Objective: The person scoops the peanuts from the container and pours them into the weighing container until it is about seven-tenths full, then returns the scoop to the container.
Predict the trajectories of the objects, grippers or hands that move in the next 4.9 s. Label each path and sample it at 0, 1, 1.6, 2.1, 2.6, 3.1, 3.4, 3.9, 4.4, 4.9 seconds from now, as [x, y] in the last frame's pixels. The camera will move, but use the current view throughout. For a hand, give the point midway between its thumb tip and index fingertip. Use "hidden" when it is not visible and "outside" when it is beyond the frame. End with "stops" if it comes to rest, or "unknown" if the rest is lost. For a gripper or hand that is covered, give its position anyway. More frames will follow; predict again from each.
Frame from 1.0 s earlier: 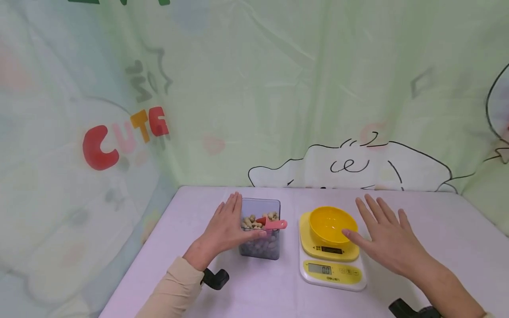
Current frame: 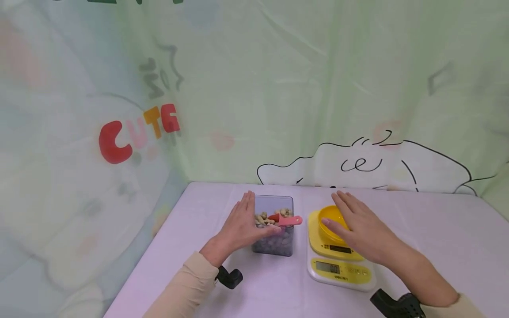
right hand: [339, 206] [310, 218] [305, 205] [299, 207] [296, 204] [298, 207] stops

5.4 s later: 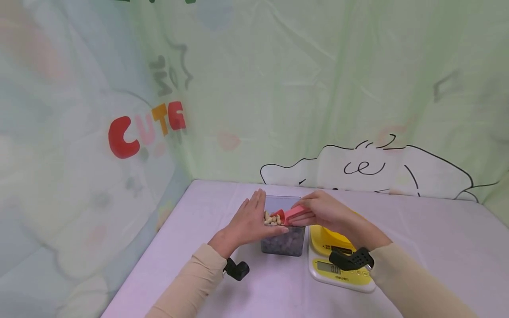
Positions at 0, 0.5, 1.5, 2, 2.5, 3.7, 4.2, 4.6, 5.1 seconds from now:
pink plastic scoop: [285, 216] [288, 215] [298, 214] [307, 208] [326, 202] [374, 213] [373, 214] [376, 209] [370, 204]
right hand: [304, 207] [311, 206] [327, 205] [336, 201] [357, 194] [401, 204] [405, 206] [405, 197] [399, 194]

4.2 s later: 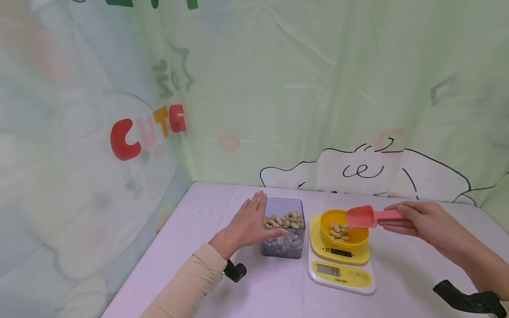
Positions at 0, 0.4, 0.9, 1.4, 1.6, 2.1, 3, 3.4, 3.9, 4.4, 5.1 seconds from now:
pink plastic scoop: [372, 216] [375, 211] [369, 206] [339, 194] [330, 194] [311, 197] [297, 203] [296, 200] [296, 210] [296, 210] [292, 214]
right hand: [403, 208] [403, 199] [398, 196] [366, 184] [355, 183] [330, 189] [309, 201] [310, 196] [299, 192] [306, 191] [303, 197]

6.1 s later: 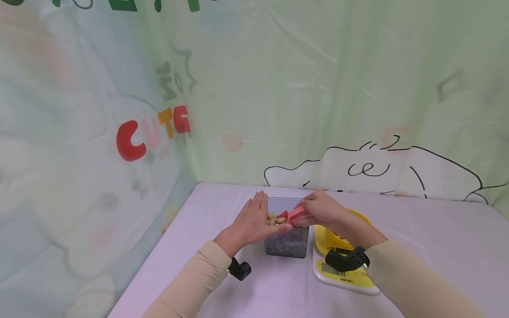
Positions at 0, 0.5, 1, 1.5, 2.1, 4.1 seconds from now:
pink plastic scoop: [289, 216] [288, 214] [289, 213] [293, 212] [299, 212] hidden
right hand: [306, 207] [307, 204] [310, 203] [316, 202] [326, 201] unknown

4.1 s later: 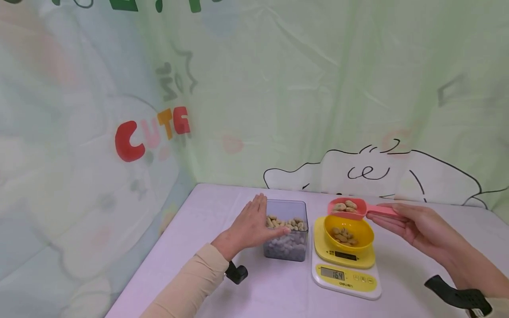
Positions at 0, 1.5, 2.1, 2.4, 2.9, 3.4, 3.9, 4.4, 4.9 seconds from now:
pink plastic scoop: hidden [378, 211] [353, 198] [336, 194] [310, 196] [301, 207] [294, 219] [293, 220] [289, 220]

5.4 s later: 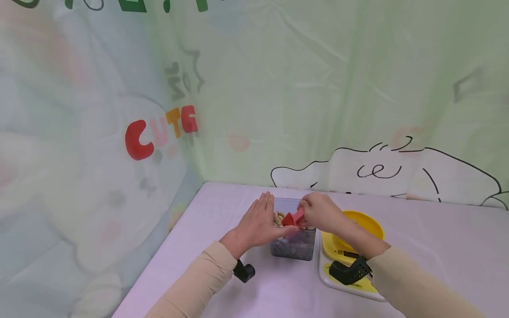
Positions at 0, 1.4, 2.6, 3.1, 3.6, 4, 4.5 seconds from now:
pink plastic scoop: [293, 219] [292, 218] [291, 216] [295, 215] [298, 215] [301, 215] [303, 214]
right hand: [311, 209] [312, 209] [313, 208] [317, 206] [323, 205] [328, 204] [333, 204]

